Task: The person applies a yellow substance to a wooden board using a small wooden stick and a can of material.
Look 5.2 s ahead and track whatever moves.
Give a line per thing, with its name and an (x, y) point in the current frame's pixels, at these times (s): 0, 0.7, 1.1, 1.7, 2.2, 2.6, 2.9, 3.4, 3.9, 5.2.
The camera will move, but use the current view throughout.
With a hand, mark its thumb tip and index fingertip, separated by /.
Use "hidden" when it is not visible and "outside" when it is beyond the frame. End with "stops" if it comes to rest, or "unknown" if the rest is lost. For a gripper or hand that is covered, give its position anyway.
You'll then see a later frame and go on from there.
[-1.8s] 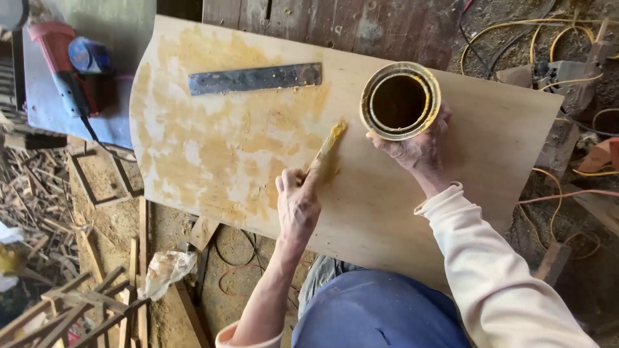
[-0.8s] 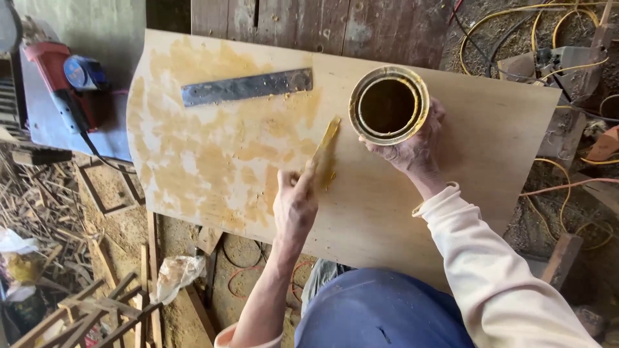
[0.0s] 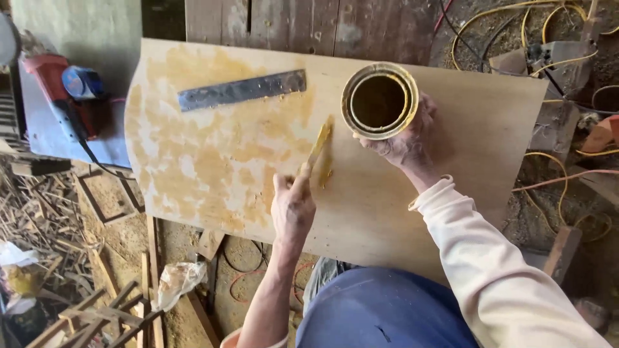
green-labelled open metal can: (380, 102) (389, 97) (391, 92) (390, 91) (391, 90) (390, 95) (388, 90) (386, 91) (389, 90) (399, 91)
small wooden spreading stick: (316, 150) (314, 206) (297, 205) (306, 217) (305, 220) (304, 224) (305, 216) (308, 215) (303, 232) (308, 248)
left hand: (303, 180)/(311, 164) (302, 232)/(311, 215) (284, 236)/(283, 214) (294, 250)/(300, 230) (293, 253)/(301, 233) (295, 256)/(303, 236) (297, 247)/(301, 230) (302, 245)/(305, 229) (296, 260)/(299, 244) (306, 273)/(300, 259)
right hand: (357, 138)/(400, 92) (361, 130)/(399, 92) (363, 129)/(405, 84) (363, 128)/(406, 86) (362, 129)/(406, 85) (364, 131)/(405, 89) (364, 128)/(402, 87) (364, 128)/(403, 89) (365, 128)/(403, 89) (370, 123)/(411, 85)

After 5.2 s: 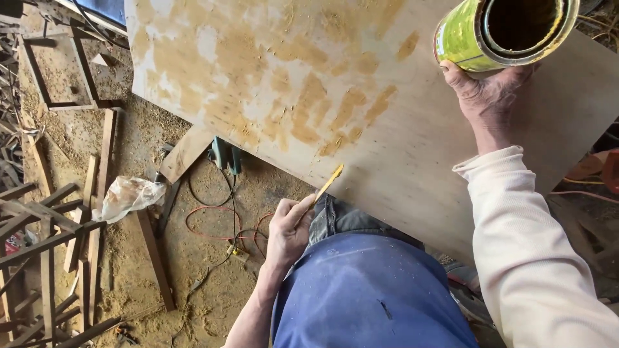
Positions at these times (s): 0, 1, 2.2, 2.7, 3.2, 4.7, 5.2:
green-labelled open metal can: (501, 32) (500, 17) (509, 6) (504, 7) (505, 7) stops
small wooden spreading stick: (324, 188) (329, 181) (315, 192) (315, 184) (305, 191) (302, 180) (295, 174)
left hand: (313, 213)/(313, 196) (316, 202)/(320, 194) (304, 212)/(310, 204) (307, 210)/(306, 191) (295, 218)/(294, 200) (298, 206)/(296, 189) (287, 199)/(287, 183)
right hand: (445, 64)/(521, 28) (448, 60)/(506, 21) (456, 50)/(535, 10) (452, 51)/(530, 8) (450, 53)/(528, 10) stops

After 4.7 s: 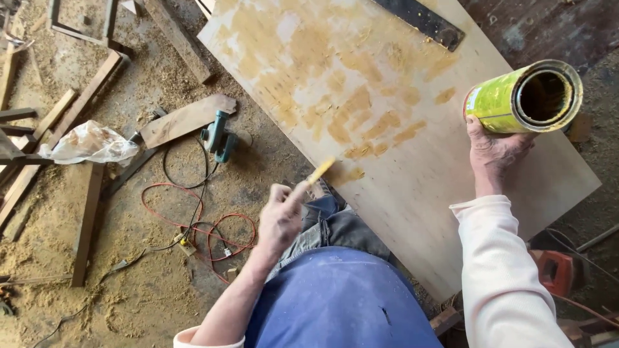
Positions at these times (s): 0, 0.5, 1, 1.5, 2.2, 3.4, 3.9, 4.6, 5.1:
small wooden spreading stick: (313, 177) (310, 169) (287, 167) (283, 151) (282, 131) (311, 121) (350, 164) (336, 189) (340, 190)
left hand: (300, 200)/(306, 183) (293, 190)/(300, 174) (269, 194)/(278, 170) (274, 183)/(279, 163) (270, 157)/(274, 137) (293, 143)/(303, 122) (319, 181)/(334, 165) (314, 210)/(324, 192) (320, 208)/(330, 193)

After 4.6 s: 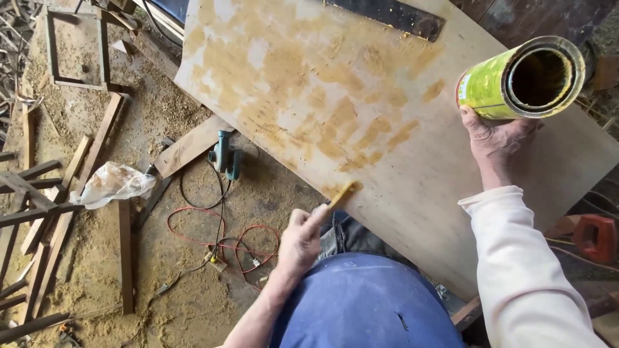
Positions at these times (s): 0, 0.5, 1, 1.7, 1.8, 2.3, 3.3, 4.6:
green-labelled open metal can: (516, 81) (517, 77) (513, 75) (505, 70) (506, 73) (506, 159) (531, 239) (581, 220)
small wooden spreading stick: (337, 200) (341, 202) (288, 176) (310, 181) (340, 201) (351, 195) (505, 265) (533, 260)
left hand: (319, 225)/(325, 206) (324, 222)/(331, 207) (282, 203)/(280, 186) (302, 208)/(304, 192) (328, 221)/(339, 206) (339, 223)/(346, 209) (464, 275)/(490, 273) (483, 295)/(511, 271)
right hand: (463, 109)/(525, 89) (463, 106)/(524, 85) (460, 106)/(522, 86) (453, 106)/(542, 87) (457, 104)/(547, 80) (559, 173)/(486, 137) (496, 257)/(575, 228) (561, 222)/outside

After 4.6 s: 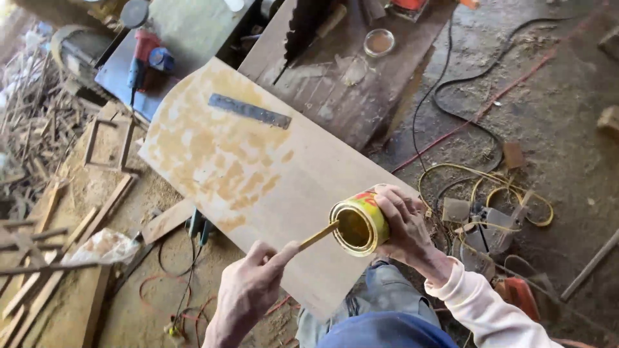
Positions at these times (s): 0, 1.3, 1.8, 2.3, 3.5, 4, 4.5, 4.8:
green-labelled open metal can: (362, 224) (351, 225) (363, 199) (356, 201) (372, 85) (380, 87) (386, 91) (386, 88)
small wooden spreading stick: (311, 240) (333, 230) (336, 217) (334, 217) (315, 155) (310, 144) (302, 132) (298, 129)
left hand: (278, 263)/(292, 244) (334, 241)/(341, 237) (322, 237)/(324, 226) (322, 239)/(321, 223) (312, 173)/(313, 165) (298, 161)/(302, 150) (289, 147)/(298, 139) (286, 142)/(294, 136)
right hand: (363, 232)/(380, 199) (365, 237)/(350, 196) (366, 222)/(368, 173) (358, 225)/(355, 173) (361, 139)/(360, 94) (366, 120)/(371, 85) (373, 117)/(381, 84) (371, 115)/(377, 81)

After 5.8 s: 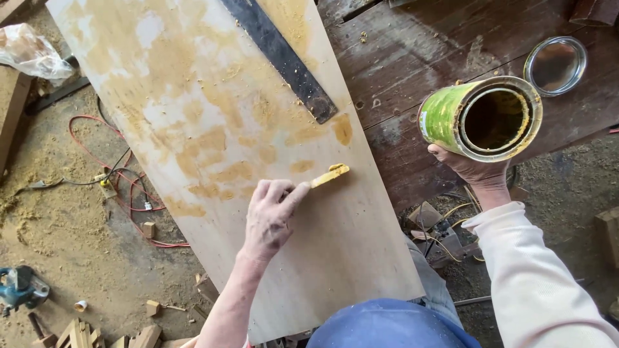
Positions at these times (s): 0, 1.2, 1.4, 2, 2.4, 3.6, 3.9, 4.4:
small wooden spreading stick: (322, 179) (327, 156) (332, 172) (308, 152) (328, 153) (356, 178) (361, 186) (343, 212)
left hand: (277, 202)/(305, 185) (295, 167)/(313, 162) (291, 177)/(312, 168) (280, 168)/(293, 158) (292, 165)/(311, 160) (319, 181)/(339, 177) (325, 190)/(343, 185) (314, 229)/(329, 217)
right hand: (428, 151)/(467, 92) (425, 151)/(459, 93) (425, 151)/(461, 94) (424, 150)/(457, 93) (425, 151)/(468, 95) (424, 151)/(461, 97) (426, 147)/(446, 131) (421, 143)/(452, 132)

